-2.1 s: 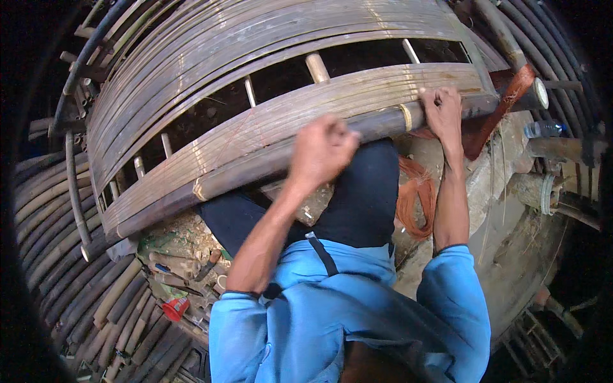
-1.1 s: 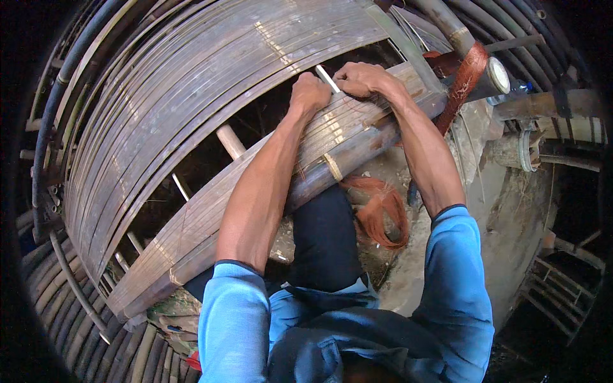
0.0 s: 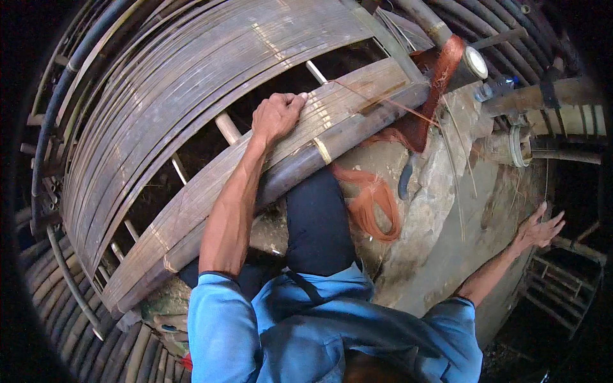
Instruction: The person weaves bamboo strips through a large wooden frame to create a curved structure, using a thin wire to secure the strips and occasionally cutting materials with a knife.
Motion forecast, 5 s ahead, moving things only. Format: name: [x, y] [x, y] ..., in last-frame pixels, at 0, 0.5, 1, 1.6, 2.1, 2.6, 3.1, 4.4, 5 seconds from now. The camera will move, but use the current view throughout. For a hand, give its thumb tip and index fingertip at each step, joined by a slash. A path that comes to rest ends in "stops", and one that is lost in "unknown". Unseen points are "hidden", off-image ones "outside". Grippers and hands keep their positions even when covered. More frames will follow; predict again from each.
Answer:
long thin bamboo strip: [147, 182] [147, 182] [147, 182] [147, 182] [147, 182] [147, 183] [145, 184] [185, 176] [167, 199]
thin orange binding wire: [397, 103] [363, 100] [345, 87] [339, 106] [361, 121] [342, 110] [339, 98] stops
left hand: [305, 96]/[298, 105] [304, 94]/[297, 107] [306, 95]/[297, 107] [304, 94]/[296, 102] [306, 103]/[288, 97] [236, 113]/[226, 107] [176, 152]/[172, 145] [142, 212]/[131, 204] [152, 223]/[141, 228]
right hand: [540, 211]/[551, 212] [382, 120]/[391, 107] [384, 70]/[381, 95] [342, 128]/[362, 146] [401, 245]/[406, 240] [383, 262]/[386, 245] [348, 100]/[351, 87] [340, 63]/[352, 54] [247, 129]/[254, 118]

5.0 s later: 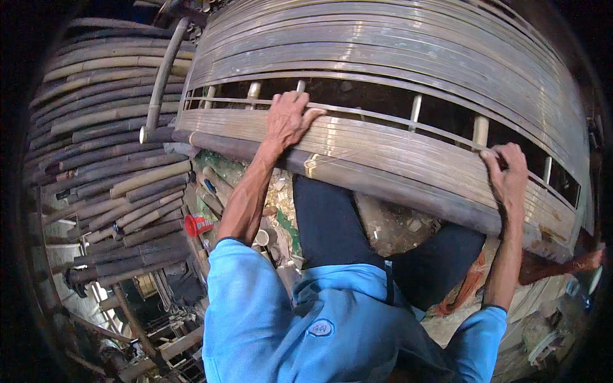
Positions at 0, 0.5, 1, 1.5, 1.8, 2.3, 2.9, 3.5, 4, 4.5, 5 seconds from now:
long thin bamboo strip: [360, 113] [357, 118] [371, 119] [370, 119] [352, 114] stops
thin orange binding wire: [541, 208] [541, 208] [541, 208] [541, 208] [537, 216] [552, 171] [532, 187] [562, 236] [532, 236] [549, 213] [561, 206]
left hand: [323, 113]/[304, 105] [316, 120]/[293, 113] [344, 111]/[334, 106] [337, 111]/[326, 114] [386, 122]/[385, 104] [514, 149]/[507, 152] [528, 161]/[524, 166] [525, 162]/[515, 154] [523, 173]/[509, 167] stops
right hand: [485, 153]/[495, 152] [505, 154]/[514, 152] [563, 195]/[566, 198] [557, 197]/[564, 203] [522, 214]/[528, 223] [575, 201]/[575, 190] [539, 178]/[535, 173] [579, 294]/[574, 295] outside [547, 216]/[553, 221] [585, 223]/[570, 228]

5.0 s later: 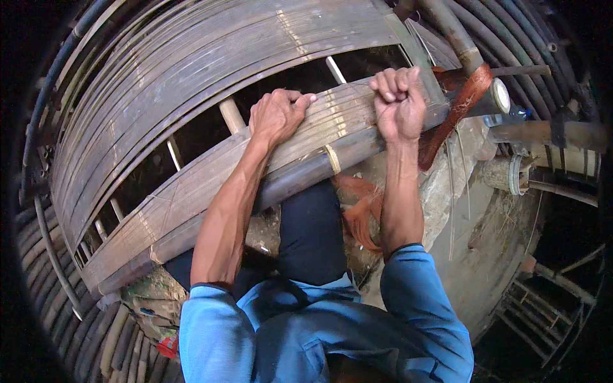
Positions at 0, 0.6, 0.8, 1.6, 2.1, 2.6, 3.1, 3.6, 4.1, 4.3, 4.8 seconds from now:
thin orange binding wire: [362, 86] [367, 143] [373, 130] hidden hidden hidden hidden hidden hidden hidden hidden
thin orange binding wire: [170, 201] [170, 201] [171, 200] [176, 233] [129, 209] [207, 169] [169, 196] [195, 229] [182, 225] [173, 237] [130, 299]
left hand: [313, 96]/[302, 104] [280, 125]/[266, 112] [172, 211]/[151, 216] [185, 267]/[187, 263] [96, 252]/[97, 250] [190, 143]/[194, 148] [160, 194]/[166, 190] [178, 334]/[185, 340] [182, 272]/[169, 268] [188, 263]/[197, 269] [152, 330]/[177, 331]
right hand: [421, 68]/[404, 91] [362, 215]/[374, 218] [375, 211]/[386, 203] [159, 281]/[158, 276] [177, 182]/[180, 169] [203, 142]/[205, 137] [177, 163]/[187, 158] [202, 145]/[223, 137] [202, 148]/[231, 138] [200, 149]/[230, 138] [188, 173]/[189, 149]

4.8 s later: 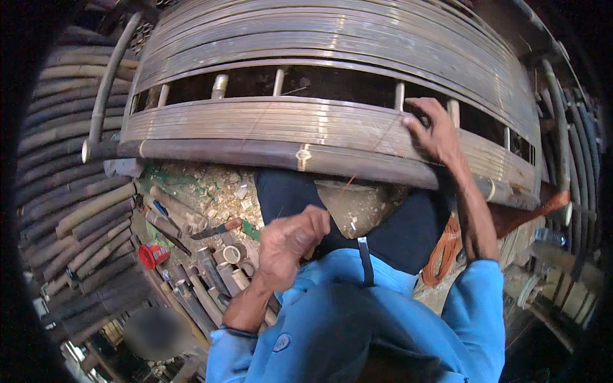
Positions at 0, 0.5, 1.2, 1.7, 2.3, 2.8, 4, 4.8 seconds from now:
thin orange binding wire: [359, 170] [332, 191] [338, 159] stops
thin orange binding wire: [251, 129] [251, 129] [215, 152] [192, 145] [284, 110] [295, 81] [240, 121] [253, 127]
left hand: [303, 233]/[311, 253] [283, 225]/[291, 253] [189, 184]/[198, 187] [114, 154]/[121, 140] [282, 90]/[282, 85] [266, 110]/[271, 95] [221, 149]/[212, 127] [236, 165]/[242, 161]
right hand: [405, 119]/[409, 104] [356, 169]/[371, 160] [308, 98]/[326, 105] [274, 75]/[286, 79] [293, 95]/[296, 96] [335, 45]/[330, 52] [291, 102]/[294, 102] [303, 103]/[318, 110]

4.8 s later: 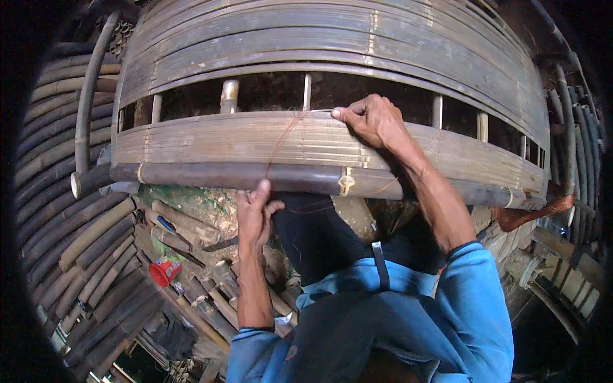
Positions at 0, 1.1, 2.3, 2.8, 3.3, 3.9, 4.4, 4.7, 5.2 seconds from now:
thin orange binding wire: [280, 146] [230, 154] [296, 134] [359, 94] [371, 81] [286, 128] [267, 158] [268, 158] [277, 152]
left hand: [259, 185]/[263, 178] [140, 171]/[155, 203] [256, 188]/[246, 186] [290, 159]/[294, 175] [247, 155]/[262, 190] [236, 187]/[246, 197] [242, 214]/[245, 217] [242, 214]/[242, 217] [241, 222]/[239, 222]
right hand: [335, 114]/[347, 118] [334, 114]/[348, 118] [333, 115]/[339, 116] [329, 116]/[336, 121] [329, 118]/[335, 123] [334, 118]/[332, 101] [328, 143]/[322, 116] [307, 111]/[309, 97] [400, 118]/[402, 116]

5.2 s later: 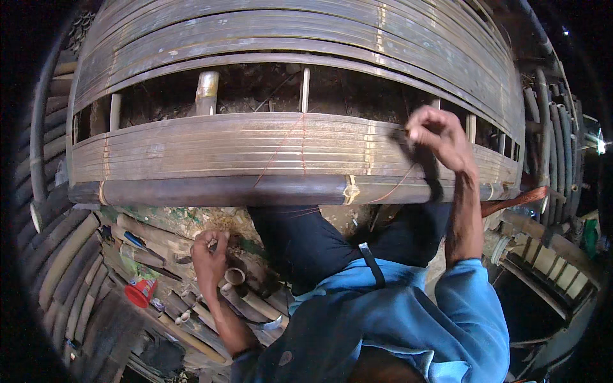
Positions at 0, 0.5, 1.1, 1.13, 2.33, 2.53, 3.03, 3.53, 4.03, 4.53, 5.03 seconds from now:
thin orange binding wire: hidden [107, 170] [108, 163] [108, 163] [130, 130] [133, 127] [107, 141] [100, 208] [128, 210] [99, 192] [111, 179]
left hand: [222, 235]/[219, 235] [123, 177]/[97, 178] [104, 180]/[87, 193] [106, 182]/[89, 194] [115, 112]/[116, 107] [121, 113]/[125, 104] [91, 138]/[86, 99] [93, 266]/[98, 285] [157, 329]/[151, 333] [97, 208]/[108, 210] [86, 232]/[97, 229]
right hand: [407, 124]/[406, 121] [269, 154]/[267, 102] [275, 171]/[275, 122] [284, 172]/[284, 124] [137, 112]/[140, 100] [137, 109]/[142, 110] [114, 122]/[125, 123] [139, 113]/[155, 105] [145, 116]/[172, 118] [146, 117]/[174, 116] [182, 103]/[184, 91]

